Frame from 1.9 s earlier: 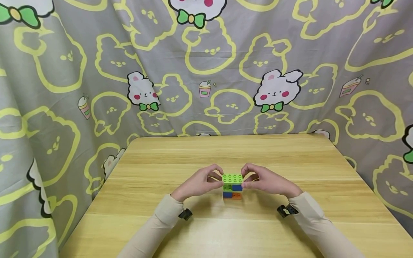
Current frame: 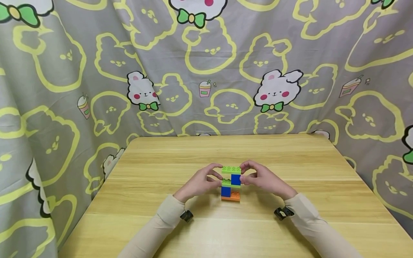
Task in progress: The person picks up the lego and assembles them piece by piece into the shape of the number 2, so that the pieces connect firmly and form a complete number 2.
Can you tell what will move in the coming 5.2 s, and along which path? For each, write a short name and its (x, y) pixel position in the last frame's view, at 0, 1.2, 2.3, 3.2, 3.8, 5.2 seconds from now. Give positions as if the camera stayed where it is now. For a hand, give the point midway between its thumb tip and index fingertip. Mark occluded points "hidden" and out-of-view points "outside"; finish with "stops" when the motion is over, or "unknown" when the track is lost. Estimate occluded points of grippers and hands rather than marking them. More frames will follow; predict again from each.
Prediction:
right hand: (240, 175) (239, 176) (240, 177) (239, 180) (238, 183) (237, 184)

